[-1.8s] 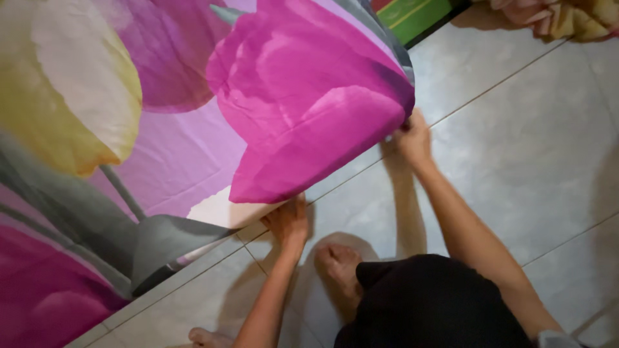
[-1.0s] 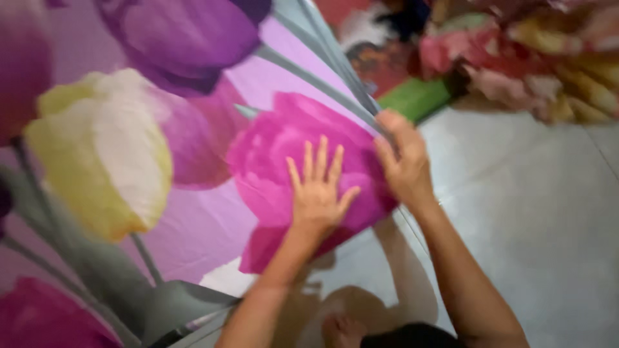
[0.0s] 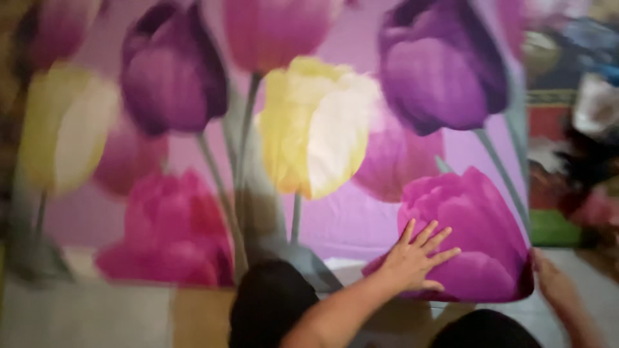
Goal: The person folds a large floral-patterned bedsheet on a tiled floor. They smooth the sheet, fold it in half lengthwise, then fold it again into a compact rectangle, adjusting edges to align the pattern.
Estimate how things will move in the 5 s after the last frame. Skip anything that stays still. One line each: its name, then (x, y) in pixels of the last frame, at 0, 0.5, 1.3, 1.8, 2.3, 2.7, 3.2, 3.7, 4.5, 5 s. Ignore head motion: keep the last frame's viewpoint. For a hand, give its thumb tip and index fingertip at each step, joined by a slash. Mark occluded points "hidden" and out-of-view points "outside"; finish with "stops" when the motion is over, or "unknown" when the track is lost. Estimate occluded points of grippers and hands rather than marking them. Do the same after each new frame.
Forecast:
mattress with purple tulip-print bedsheet: (276, 126) (295, 92) (383, 99) (401, 135) (402, 136) (397, 134) (402, 130) (387, 140) (377, 152) (384, 173)
left hand: (447, 290)/(461, 248) (448, 277)/(457, 243) (510, 237)/(504, 221) (503, 215)/(498, 208) (493, 208)/(483, 205) (485, 212)/(470, 205) (493, 213)/(481, 209) (489, 216)/(478, 214) (485, 213)/(472, 210) (477, 212)/(467, 209)
right hand: (502, 240)/(525, 234) (528, 207)/(527, 197) (482, 175)/(477, 166) (480, 221)/(478, 214) (494, 235)/(477, 224) (483, 224)/(475, 217) (456, 218)/(443, 221) (440, 211)/(424, 208) (456, 266)/(439, 267) (482, 292)/(455, 273)

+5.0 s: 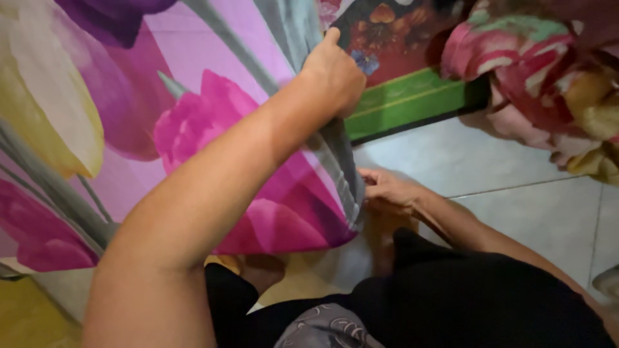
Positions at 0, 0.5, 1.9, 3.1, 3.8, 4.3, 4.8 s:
mattress with purple tulip-print bedsheet: (145, 106) (145, 117) (84, 15) (44, 65) (47, 124) (58, 135) (183, 60)
left hand: (342, 96)/(338, 93) (340, 98)/(339, 91) (346, 106)/(340, 104) (276, 35)/outside (183, 270)/(198, 245) (208, 261)/(221, 241) (121, 179)/(96, 170)
right hand: (357, 195)/(336, 176) (360, 190)/(348, 186) (280, 35)/(265, 37) (309, 58)/(299, 82) (246, 90)/(275, 37) (234, 75)/(260, 17) (148, 134)/(111, 108)

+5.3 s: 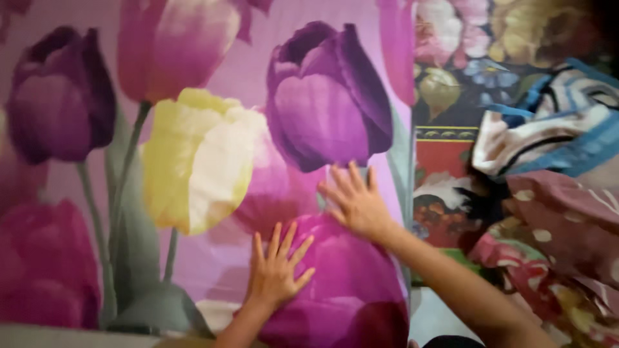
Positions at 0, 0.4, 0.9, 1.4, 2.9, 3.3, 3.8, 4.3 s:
left hand: (311, 267)/(306, 233) (317, 257)/(315, 225) (327, 257)/(326, 228) (427, 178)/(428, 121) unknown
right hand: (337, 197)/(340, 165) (422, 204)/(432, 191) (420, 241)/(423, 229) (413, 190)/(438, 135) unknown

